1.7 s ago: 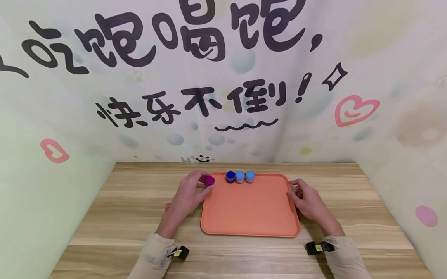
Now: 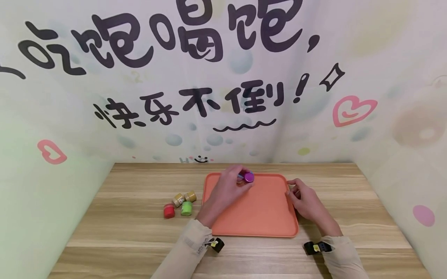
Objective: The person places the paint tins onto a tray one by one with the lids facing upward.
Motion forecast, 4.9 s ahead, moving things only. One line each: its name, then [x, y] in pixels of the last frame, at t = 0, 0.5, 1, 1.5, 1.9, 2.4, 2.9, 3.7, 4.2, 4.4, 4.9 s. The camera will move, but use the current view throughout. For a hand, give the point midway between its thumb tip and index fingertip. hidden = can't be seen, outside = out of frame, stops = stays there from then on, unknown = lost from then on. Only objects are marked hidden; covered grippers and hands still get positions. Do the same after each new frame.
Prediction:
purple paint tin: [249, 178] [257, 178] stops
left hand: [251, 179] [258, 177] [260, 176] [263, 175] [262, 175] [261, 175] [261, 176] [261, 175] [260, 177] [258, 179] [249, 183]

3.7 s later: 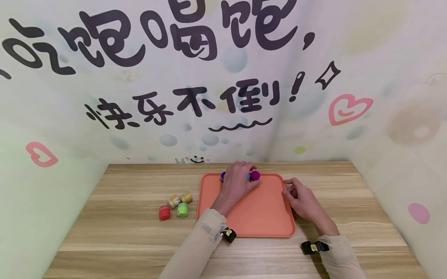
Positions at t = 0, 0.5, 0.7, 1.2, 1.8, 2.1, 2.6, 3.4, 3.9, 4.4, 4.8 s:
left hand: [258, 175] [257, 177] [254, 179] [246, 183] [230, 187] [224, 187] [214, 186] [194, 189] [190, 195] [192, 195] [191, 191]

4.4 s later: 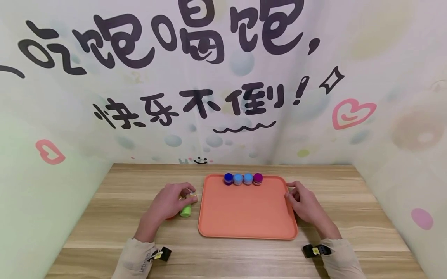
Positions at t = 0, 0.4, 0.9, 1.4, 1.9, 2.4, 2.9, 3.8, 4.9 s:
ochre paint tin: [191, 195] [190, 191] [195, 186] [201, 186] [210, 187] [219, 188] [231, 186] [255, 186] [257, 187]
left hand: [196, 196] [195, 191] [197, 188] [204, 186] [214, 188] [224, 189] [235, 186] [258, 188] [261, 190]

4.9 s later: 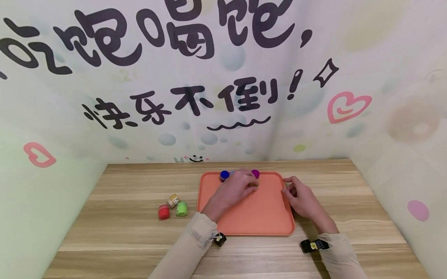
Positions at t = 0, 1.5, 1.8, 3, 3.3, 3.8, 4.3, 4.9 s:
left hand: [257, 187] [249, 189] [238, 187] [201, 193] [197, 195] [188, 197] [182, 200] [185, 206]

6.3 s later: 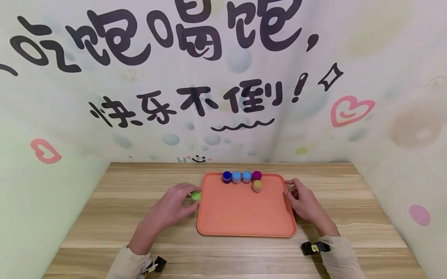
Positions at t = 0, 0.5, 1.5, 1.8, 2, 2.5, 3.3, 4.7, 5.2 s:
light green paint tin: [196, 197] [210, 195] [234, 191] [238, 192] [240, 191] [244, 190] [247, 186] stops
left hand: [201, 197] [215, 195] [239, 192] [241, 193] [243, 192] [248, 190] [249, 189] [247, 190] [241, 188]

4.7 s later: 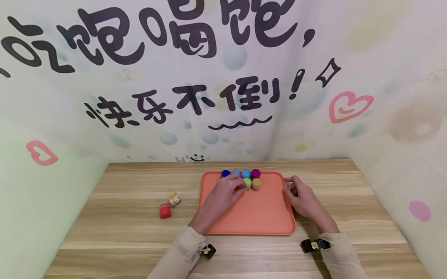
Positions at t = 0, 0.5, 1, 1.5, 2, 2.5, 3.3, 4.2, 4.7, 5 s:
left hand: [245, 189] [239, 187] [232, 188] [220, 188] [206, 188] [196, 190] [186, 195] [178, 199] [180, 194] [182, 194]

